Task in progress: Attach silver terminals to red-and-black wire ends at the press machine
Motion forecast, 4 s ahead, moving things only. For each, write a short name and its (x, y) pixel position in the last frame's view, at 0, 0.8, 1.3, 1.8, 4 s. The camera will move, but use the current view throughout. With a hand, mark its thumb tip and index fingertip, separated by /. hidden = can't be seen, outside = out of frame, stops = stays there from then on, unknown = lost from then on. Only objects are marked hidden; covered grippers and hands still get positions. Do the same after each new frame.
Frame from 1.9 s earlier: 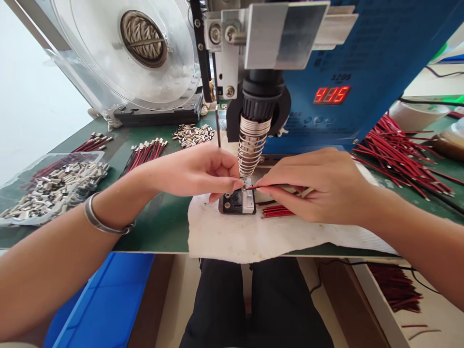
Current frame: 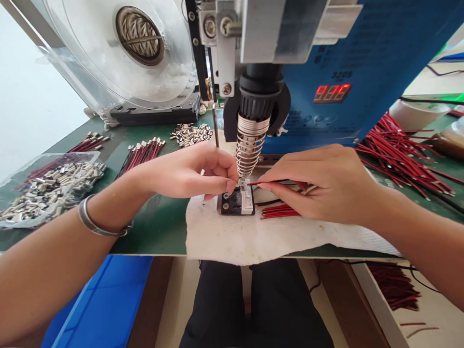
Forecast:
right hand: (264, 180)/(259, 193) (265, 179)/(264, 189) stops

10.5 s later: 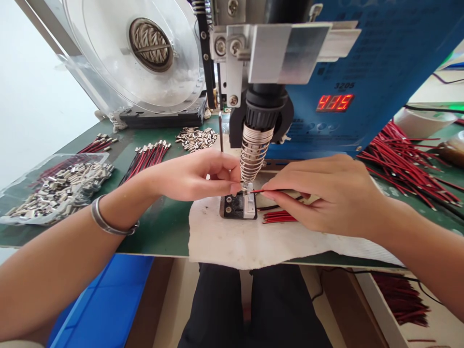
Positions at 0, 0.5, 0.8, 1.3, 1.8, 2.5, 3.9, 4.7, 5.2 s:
right hand: (268, 186)/(265, 196) (267, 188)/(266, 198) (267, 186)/(265, 199) (265, 184)/(261, 197) (265, 185)/(258, 197) (263, 185)/(259, 198) (264, 182)/(257, 194) (264, 183)/(254, 192) (262, 184)/(254, 191)

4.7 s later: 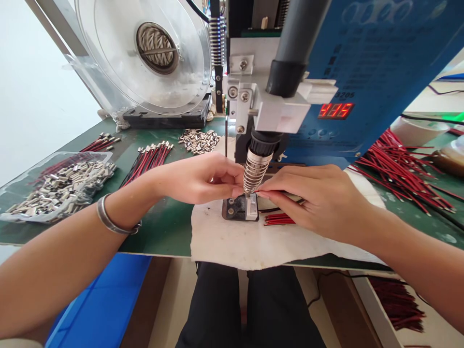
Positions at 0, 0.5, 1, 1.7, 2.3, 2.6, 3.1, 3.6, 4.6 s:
left hand: (237, 195)/(230, 202) (235, 197)/(231, 202) (234, 197)/(226, 200) (240, 201)/(226, 212) (236, 196)/(192, 178) (236, 192)/(195, 179) (239, 196)/(203, 175) stops

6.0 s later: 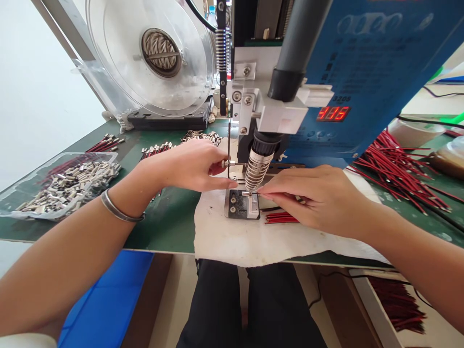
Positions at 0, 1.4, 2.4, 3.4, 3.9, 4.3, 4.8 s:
red-and-black wire: (277, 194) (277, 194) (307, 212) (130, 190) hidden hidden hidden
silver terminal: (246, 193) (247, 193) (273, 205) hidden hidden hidden hidden
left hand: (231, 183)/(207, 176) (231, 182)/(203, 176) (216, 191)/(205, 199) (131, 174)/(123, 199) (151, 167)/(135, 185) (85, 173)/(76, 195) (86, 194)/(65, 194)
right hand: (270, 189)/(258, 204) (265, 192)/(259, 202) (294, 199)/(286, 225) (298, 206)/(296, 198) (286, 213)/(281, 201) (290, 210)/(284, 203) (286, 204)/(276, 203)

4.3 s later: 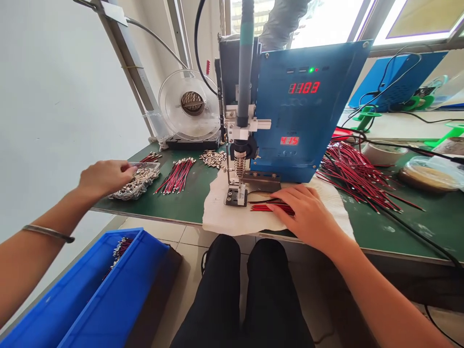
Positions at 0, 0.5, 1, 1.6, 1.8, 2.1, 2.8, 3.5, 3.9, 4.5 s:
red-and-black wire: hidden hidden hidden (277, 203) (275, 203) (275, 202) (269, 192) (260, 190) (257, 189) (255, 188)
silver terminal: hidden hidden hidden hidden hidden (217, 192) (229, 189) (230, 178) (239, 186) (239, 186)
left hand: (144, 172)/(135, 186) (139, 187)/(127, 186) (131, 174)/(128, 173) (210, 183)/(209, 192) (222, 188)/(219, 193) (217, 192)/(213, 197) (228, 190)/(217, 194) (235, 187)/(223, 192) (239, 188)/(221, 189) (239, 189)/(221, 193)
right hand: (270, 203)/(269, 201) (269, 200)/(264, 202) (277, 199)/(278, 205) (287, 205)/(282, 210) (287, 205)/(285, 209) (282, 203)/(279, 208) (262, 192)/(263, 199) (249, 189)/(257, 197) (246, 188)/(251, 195) (249, 186)/(249, 193)

